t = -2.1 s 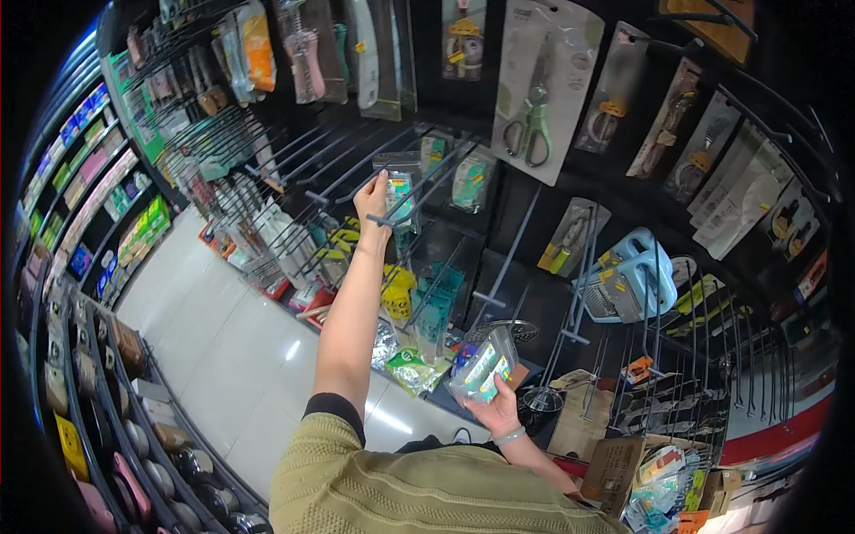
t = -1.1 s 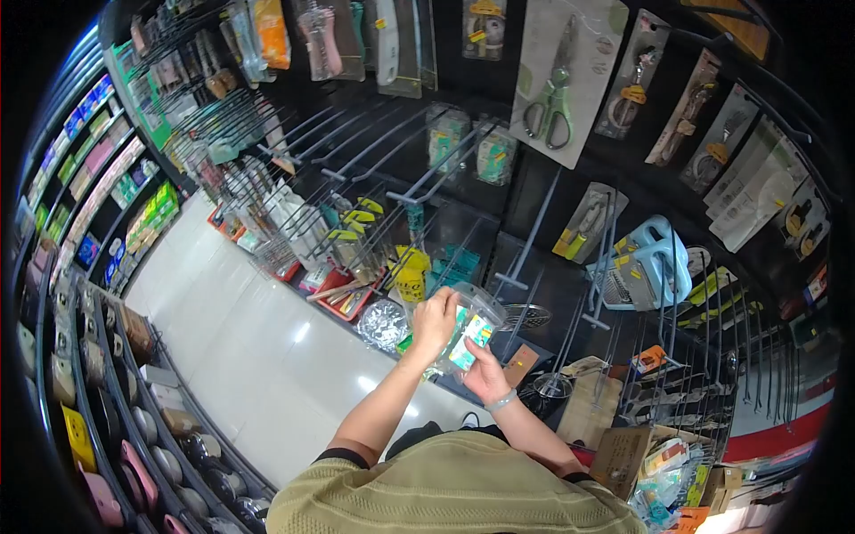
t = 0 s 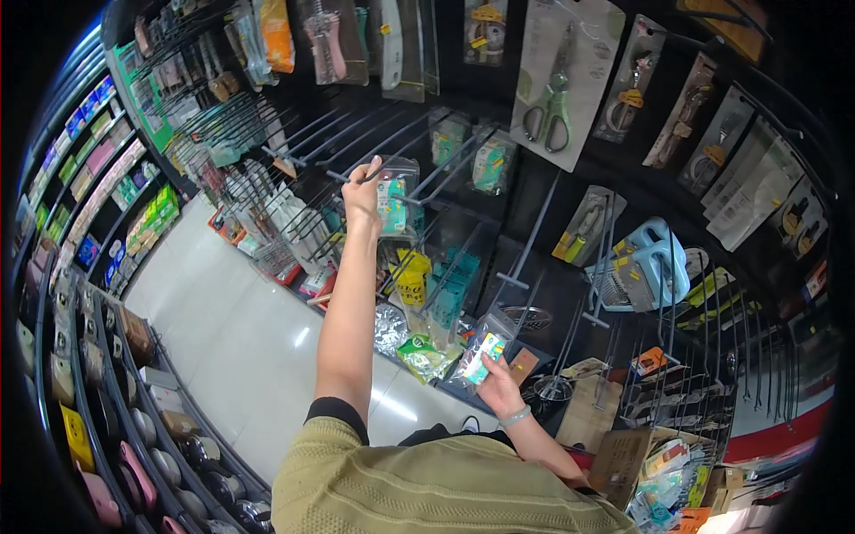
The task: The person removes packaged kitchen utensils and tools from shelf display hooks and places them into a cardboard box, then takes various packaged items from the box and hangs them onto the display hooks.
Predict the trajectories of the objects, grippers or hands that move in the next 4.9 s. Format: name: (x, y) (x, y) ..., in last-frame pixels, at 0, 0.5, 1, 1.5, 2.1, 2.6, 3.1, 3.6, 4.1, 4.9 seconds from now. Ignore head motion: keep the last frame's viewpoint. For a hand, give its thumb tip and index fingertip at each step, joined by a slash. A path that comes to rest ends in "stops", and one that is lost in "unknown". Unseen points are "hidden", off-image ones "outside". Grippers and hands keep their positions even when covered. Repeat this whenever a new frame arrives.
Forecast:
small clear packet with teal label: (394, 200) (442, 152) (443, 145) stops
small clear packet with teal label: (484, 354) (503, 353) (474, 330) (431, 252) (456, 210) (485, 172) stops
left hand: (377, 158)/(382, 167) (426, 122)/(427, 130) (481, 299)/(477, 298) (409, 206)/(415, 210) (449, 167)/(450, 170) (474, 140)/(472, 135) (440, 257)/(427, 247) (513, 378)/(514, 372) (542, 427)/(542, 426) (542, 440)/(541, 440)
right hand: (485, 357)/(483, 342) (502, 357)/(500, 345) (464, 340)/(468, 323) (463, 352)/(475, 326) (508, 385)/(514, 369) (546, 441)/(556, 431) (616, 475)/(624, 470) (655, 491)/(664, 499) (655, 480)/(665, 485) (672, 476)/(670, 481)

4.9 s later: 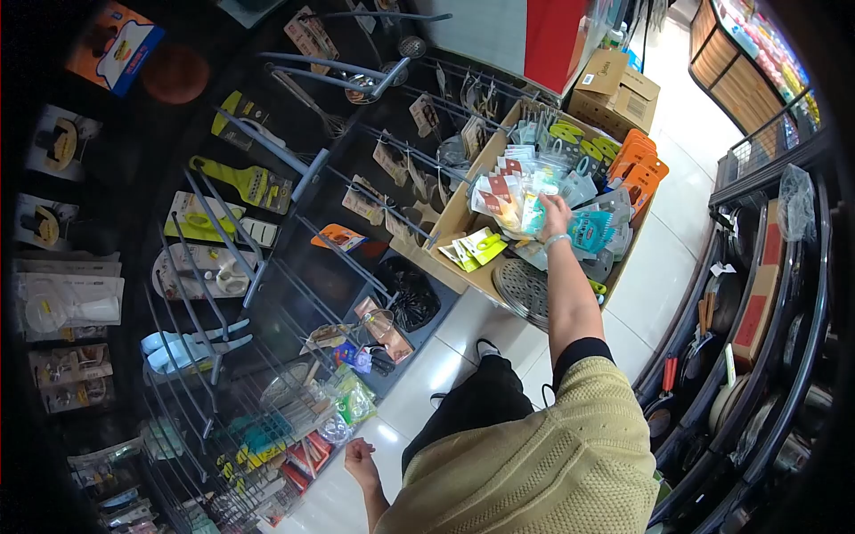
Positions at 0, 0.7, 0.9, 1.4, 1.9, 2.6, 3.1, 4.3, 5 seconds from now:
small clear packet with teal label: hidden (530, 210) (533, 213) (551, 227) (361, 382) (273, 513) outside (176, 475) (166, 463)
small clear packet with teal label: hidden hidden hidden hidden (380, 343) (325, 429) (323, 474) (307, 462) (268, 481)
small clear packet with teal label: hidden hidden hidden hidden (378, 351) (321, 437) (318, 482) (303, 467) (265, 481)
left hand: (363, 442)/(364, 441) (368, 449)/(370, 446) (370, 445)/(372, 443) (406, 396)/(398, 386) (386, 412)/(353, 404) (281, 527)/(279, 518) outside (185, 486)/(187, 481) (237, 501)/(240, 495)
right hand: (539, 195)/(547, 197) (532, 195)/(542, 183) (535, 198)/(542, 192) (583, 223)/(572, 202) (383, 349)/(365, 342) (308, 449)/(304, 449) (306, 497)/(302, 491) (290, 483)/(283, 469) (256, 499)/(243, 482)

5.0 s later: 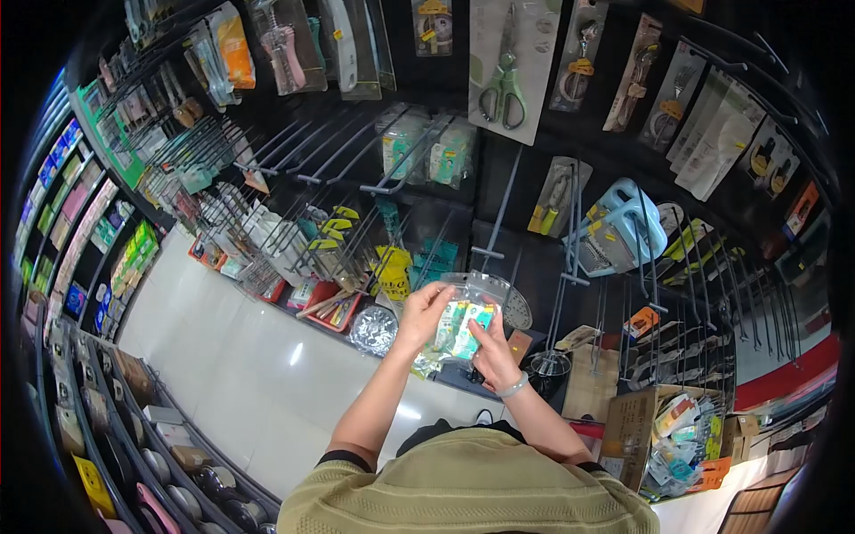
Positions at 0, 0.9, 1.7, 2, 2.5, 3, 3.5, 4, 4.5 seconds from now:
small clear packet with teal label: (450, 320) (411, 224) (446, 162) stops
small clear packet with teal label: (476, 324) (488, 343) (475, 332) (403, 279) (342, 222) (389, 168) (412, 159) stops
small clear packet with teal label: hidden hidden hidden hidden hidden hidden hidden (707, 434) (689, 433)
left hand: (449, 290)/(455, 292) (393, 180)/(402, 192) (472, 284)/(469, 278) (380, 246)/(385, 251) (318, 185)/(322, 191) (367, 136)/(365, 142) (362, 196)/(363, 190) (461, 351)/(466, 356) (535, 408)/(534, 411)
right hand: (473, 322)/(481, 298) (494, 341)/(491, 323) (485, 325)/(477, 312) (444, 324)/(445, 304) (465, 344)/(462, 331) (530, 382)/(530, 369) (613, 441)/(608, 437) (683, 449)/(680, 445) (696, 433)/(693, 432)

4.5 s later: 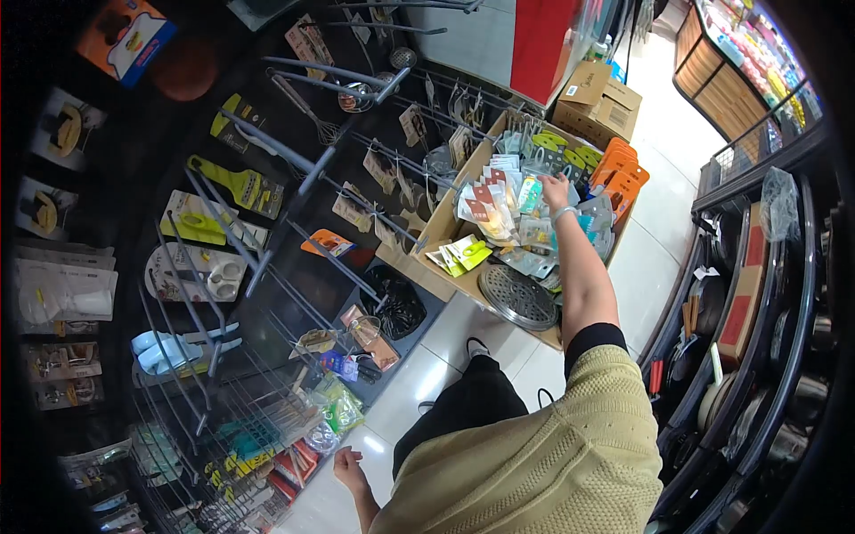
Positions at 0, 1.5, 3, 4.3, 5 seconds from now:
small clear packet with teal label: (530, 192) (529, 200) (282, 491) (174, 466) (165, 456)
small clear packet with teal label: hidden hidden (329, 446) (325, 494) (259, 514)
left hand: (347, 450)/(352, 449) (378, 438)/(381, 438) (265, 502)/(264, 503) (155, 484)/(159, 484) (266, 508)/(265, 504)
right hand: (540, 177)/(537, 177) (536, 180)/(535, 181) (325, 448)/(316, 452) (315, 495)/(310, 491) (266, 508)/(248, 495)

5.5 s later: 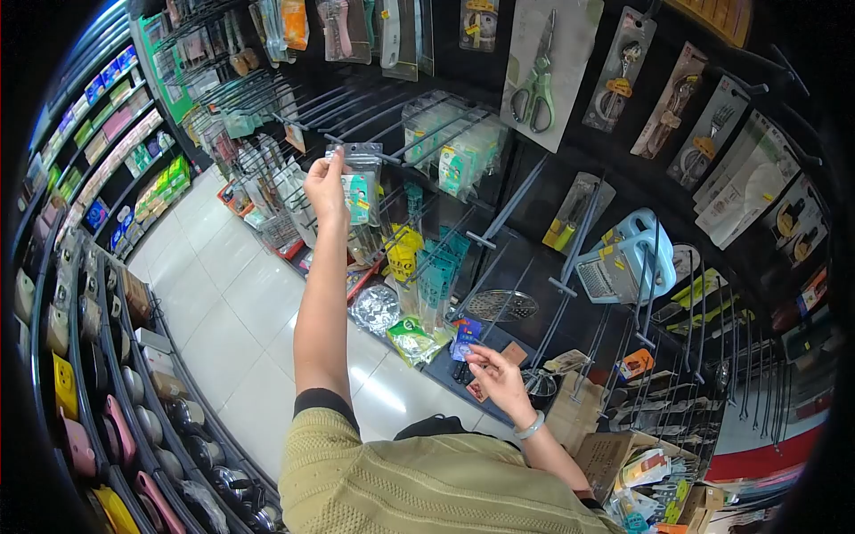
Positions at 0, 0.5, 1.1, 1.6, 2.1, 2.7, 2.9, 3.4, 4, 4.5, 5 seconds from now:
small clear packet with teal label: (357, 190) (392, 165) hidden hidden hidden hidden hidden (416, 144) stops
teal barbecue brush pack: (637, 513) (637, 513) (637, 513) (637, 513) (633, 516) (679, 503) (680, 483) (627, 444) (433, 371) (254, 322) (191, 253)
teal barbecue brush pack: hidden hidden hidden hidden (633, 518) (677, 507) (676, 489) (636, 452) (454, 369) (284, 334) (217, 277)
teal barbecue brush pack: hidden hidden hidden hidden hidden (675, 510) (673, 495) (645, 454) (466, 372) (300, 324) (241, 256)
left hand: (338, 152)/(341, 164) (380, 127)/(378, 139) (360, 170)/(356, 174) (382, 281)/(376, 286) (452, 379)/(449, 380) (577, 445)/(579, 436) (633, 492)/(675, 446) (590, 475)/(602, 444) (450, 429)/(427, 403) (265, 376)/(267, 363) (206, 310)/(212, 305)
right hand: (473, 367)/(472, 347) (489, 379)/(488, 364) (594, 454)/(597, 447) (628, 511)/(619, 518) (638, 523)/(626, 532) (685, 526)/(684, 523) (688, 506)/(687, 504) (670, 456)/(677, 434) (438, 443)/(458, 397) (287, 389)/(290, 361) (225, 311)/(226, 292)

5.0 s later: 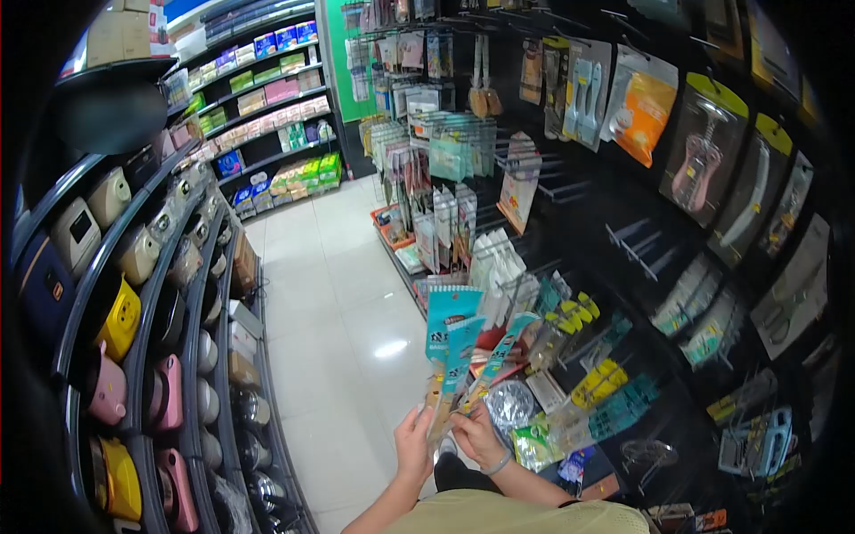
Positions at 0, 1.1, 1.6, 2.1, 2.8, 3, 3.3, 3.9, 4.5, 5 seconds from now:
teal barbecue brush pack: (446, 344) (449, 64) (439, 62) (516, 69) (482, 55) (482, 55) (482, 55) hidden hidden hidden
teal barbecue brush pack: (453, 374) (478, 233) (460, 223) (473, 222) (473, 161) (454, 115) (456, 67) (508, 73) (498, 60) (498, 60)
teal barbecue brush pack: (496, 363) (503, 242) (483, 229) (495, 234) (494, 182) (503, 155) (484, 177) (489, 189) (501, 161) (455, 60)
left hand: (428, 410)/(433, 404) (437, 89)/(443, 80) (427, 79)/(436, 72) (501, 83)/(509, 80) (452, 158)/(467, 138) (443, 125)/(446, 103) (449, 67)/(453, 52) (500, 66)/(502, 53) (479, 113)/(472, 90) (460, 80)/(451, 53)
right hand: (451, 417)/(455, 393) (460, 251)/(479, 246) (440, 238)/(459, 234) (453, 238)/(474, 232) (454, 189)/(472, 182) (457, 171)/(474, 166) (447, 189)/(463, 187) (452, 201)/(467, 199) (466, 180)/(482, 175) (432, 171)/(459, 147)

